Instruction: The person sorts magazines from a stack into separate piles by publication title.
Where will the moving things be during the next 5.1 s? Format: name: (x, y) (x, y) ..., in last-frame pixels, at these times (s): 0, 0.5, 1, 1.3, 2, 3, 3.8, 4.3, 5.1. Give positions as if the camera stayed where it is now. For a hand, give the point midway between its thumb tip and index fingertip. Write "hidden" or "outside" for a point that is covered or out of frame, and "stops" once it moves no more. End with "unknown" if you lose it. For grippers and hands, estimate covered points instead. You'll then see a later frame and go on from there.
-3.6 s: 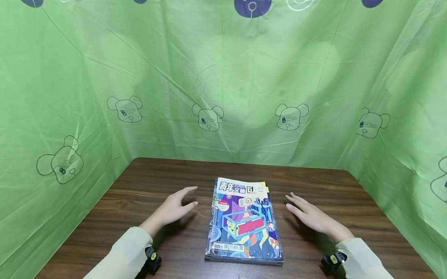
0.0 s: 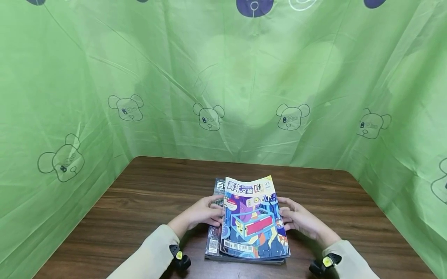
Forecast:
colorful cartoon-cover magazine: (252, 217) (249, 214) (240, 211) (230, 211) (207, 207) (180, 204) (175, 203) stops
left hand: (223, 206) (219, 203) (211, 201) (203, 200) (180, 194) (150, 193) (147, 195) stops
right hand: (277, 206) (275, 205) (267, 203) (258, 202) (236, 199) (207, 196) (200, 195) (199, 198) (198, 201)

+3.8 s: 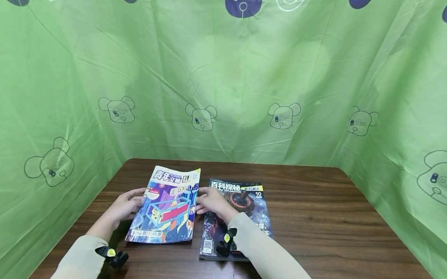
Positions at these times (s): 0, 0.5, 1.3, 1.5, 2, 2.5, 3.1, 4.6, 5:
left hand: (140, 197) (141, 200) (139, 199) (139, 198) (140, 198) (142, 195) (156, 194) (200, 209) (203, 209)
right hand: (194, 196) (193, 199) (192, 202) (192, 203) (191, 202) (196, 197) (208, 197) (249, 200) (260, 201)

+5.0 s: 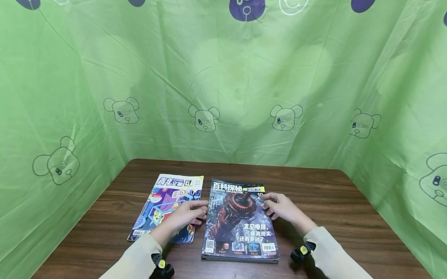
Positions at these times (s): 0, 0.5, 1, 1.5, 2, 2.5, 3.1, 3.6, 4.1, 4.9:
dark sci-fi-cover magazine: (240, 219) (240, 219) (242, 218) (243, 218) (244, 216) (247, 211) (256, 209) (269, 209) (283, 209) (308, 210)
left hand: (205, 209) (205, 209) (208, 210) (209, 208) (210, 207) (212, 206) (223, 205) (236, 206) (250, 205) (275, 206)
right hand: (262, 202) (268, 205) (269, 209) (268, 206) (270, 206) (274, 204) (285, 201) (298, 203) (310, 202) unknown

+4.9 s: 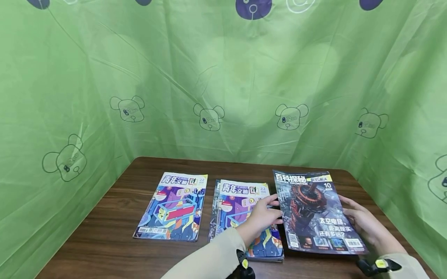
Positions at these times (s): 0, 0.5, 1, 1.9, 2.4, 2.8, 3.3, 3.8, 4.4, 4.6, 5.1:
left hand: (280, 205) (285, 208) (289, 211) (294, 211) (291, 208) (281, 203) (262, 199) (244, 198) (226, 198) (221, 198) (214, 199)

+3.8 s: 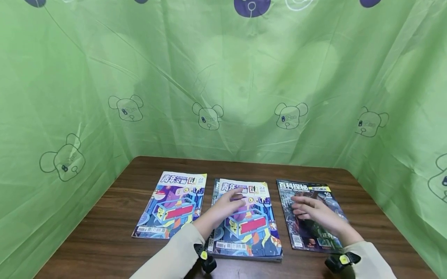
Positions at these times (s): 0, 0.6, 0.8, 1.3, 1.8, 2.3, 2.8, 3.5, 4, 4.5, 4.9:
left hand: (243, 197) (225, 197) (220, 198) (213, 199) (212, 203) (212, 203) (213, 206) (220, 210) (223, 210) stops
right hand: (295, 202) (285, 205) (282, 207) (279, 211) (277, 210) (276, 213) (275, 212) (276, 212) (278, 208) stops

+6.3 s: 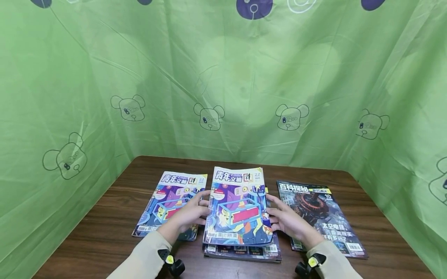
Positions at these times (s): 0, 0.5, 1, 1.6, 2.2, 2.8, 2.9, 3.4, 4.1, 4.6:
colorful cartoon-cover magazine: (238, 205) (224, 203) (208, 203) (193, 202) (179, 202) (177, 203) stops
left hand: (210, 202) (195, 202) (179, 201) (163, 198) (151, 199) (146, 199) stops
right hand: (266, 203) (252, 200) (236, 199) (219, 196) (204, 195) (199, 202) stops

